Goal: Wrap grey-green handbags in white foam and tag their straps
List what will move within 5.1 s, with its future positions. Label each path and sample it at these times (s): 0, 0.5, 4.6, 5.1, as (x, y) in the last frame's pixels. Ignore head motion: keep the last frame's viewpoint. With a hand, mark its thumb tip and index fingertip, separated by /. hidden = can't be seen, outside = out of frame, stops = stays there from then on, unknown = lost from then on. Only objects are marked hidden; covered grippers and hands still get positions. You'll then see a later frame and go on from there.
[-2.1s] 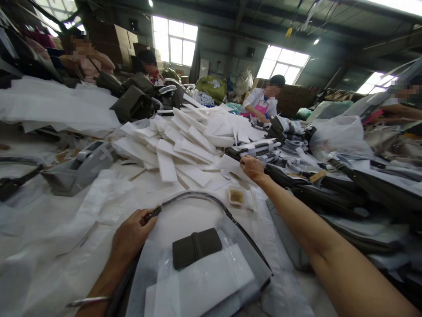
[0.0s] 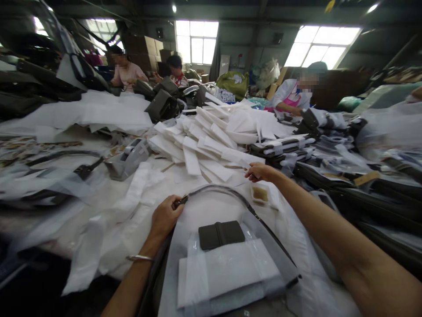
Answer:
grey-green handbag wrapped in white foam: (223, 255) (222, 255) (200, 199) (200, 199)
left hand: (180, 206)/(181, 203) (181, 205)/(181, 203) (160, 143)/(156, 145) (175, 167)/(178, 152)
right hand: (243, 174)/(243, 172) (234, 163)/(232, 166) (204, 173)/(197, 174) (204, 173)/(197, 174)

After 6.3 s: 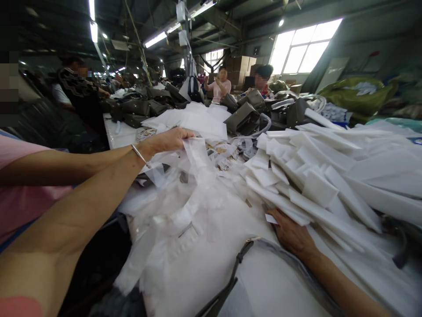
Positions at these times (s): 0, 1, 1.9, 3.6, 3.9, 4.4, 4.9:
grey-green handbag wrapped in white foam: (267, 295) (267, 295) (267, 295) (267, 295) outside outside outside
coiled wrapped strap: hidden hidden hidden (276, 277) (282, 284) (289, 292) (283, 313)
right hand: (275, 220)/(266, 216) (274, 219)/(264, 214) (278, 223)/(265, 216) outside outside outside (340, 297)/(309, 292)

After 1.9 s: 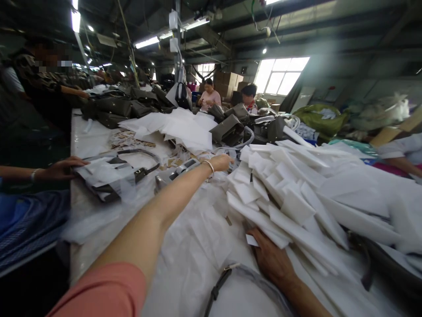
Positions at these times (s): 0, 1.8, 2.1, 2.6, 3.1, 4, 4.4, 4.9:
grey-green handbag wrapped in white foam: (244, 301) (244, 301) outside outside outside stops
left hand: (229, 170)/(232, 166) (225, 298)/(252, 312) (248, 313)/(248, 287) (262, 315)/(271, 299) outside/(255, 307) outside/(250, 308) outside/(254, 304) outside/(266, 312)
right hand: (258, 243)/(246, 235) outside outside outside outside outside outside outside

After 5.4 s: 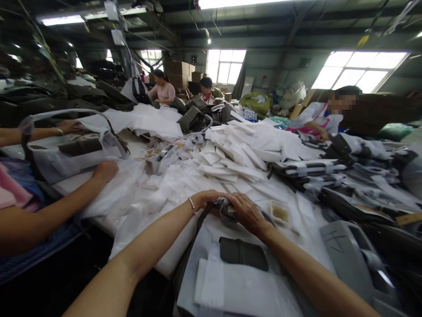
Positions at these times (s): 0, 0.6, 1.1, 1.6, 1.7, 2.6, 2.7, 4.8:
coiled wrapped strap: (226, 210) (229, 211) (231, 213) (226, 213) (225, 213) (222, 215) (224, 215) (233, 204)
left hand: (232, 198)/(227, 203) (229, 194)/(229, 198) (238, 198)/(234, 204) (242, 212)/(233, 204) (240, 213)/(232, 204) (232, 215)/(232, 212) (233, 215)/(232, 212) (235, 208)/(230, 200)
right hand: (232, 204)/(223, 197) (231, 202)/(227, 204) (236, 209)/(240, 200) (237, 207)/(237, 204) (234, 207)/(235, 204) (234, 223)/(228, 212) (234, 227)/(227, 211) (258, 225)/(261, 206)

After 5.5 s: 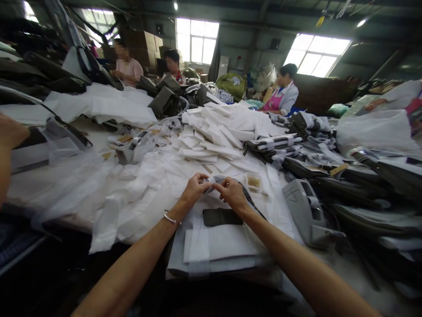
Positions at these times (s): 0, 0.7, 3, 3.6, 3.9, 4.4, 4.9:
coiled wrapped strap: (213, 185) (214, 186) (227, 188) stops
brown hang tag with string: hidden hidden hidden (186, 148) (191, 199) (184, 179) (200, 191)
bunch of tan hang tags: hidden hidden hidden (175, 152) (184, 183) (176, 178) (187, 182)
left hand: (211, 184)/(208, 179) (204, 184)/(205, 180) (173, 145)/(169, 142) (171, 136)/(167, 137) (181, 167)/(174, 168) (202, 149)/(195, 155) (203, 152)/(200, 158)
right hand: (214, 184)/(221, 188) (217, 181)/(214, 177) unknown

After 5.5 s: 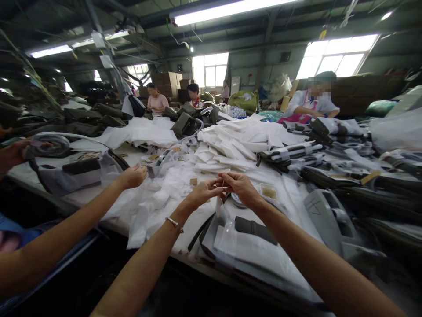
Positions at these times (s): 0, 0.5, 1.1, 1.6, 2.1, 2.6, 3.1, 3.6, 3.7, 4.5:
grey-green handbag wrapped in white foam: (254, 244) (254, 244) (254, 244) (254, 244) (254, 244) (254, 244) (254, 244) (254, 244) (254, 244) (264, 259)
brown hang tag with string: (221, 195) (223, 202) (225, 203) (226, 213) (228, 214) (234, 215) (239, 215) (245, 214) (246, 214) (233, 216)
left hand: (226, 189)/(226, 187) (232, 194)/(227, 193) (228, 191)/(225, 194) (234, 198)/(229, 198) (236, 199)/(232, 201) (239, 199)/(238, 198) (228, 194)/(228, 193) (227, 188)/(226, 188) (221, 189)/(220, 191) (223, 202)/(227, 200)
right hand: (221, 173)/(217, 177) (231, 175)/(229, 179) (236, 181)/(234, 183) (242, 183)/(238, 184) (244, 188)/(242, 189) (241, 206)/(239, 200) (254, 205)/(249, 195) (251, 175)/(251, 184) (241, 181)/(244, 187) (225, 206)/(227, 206)

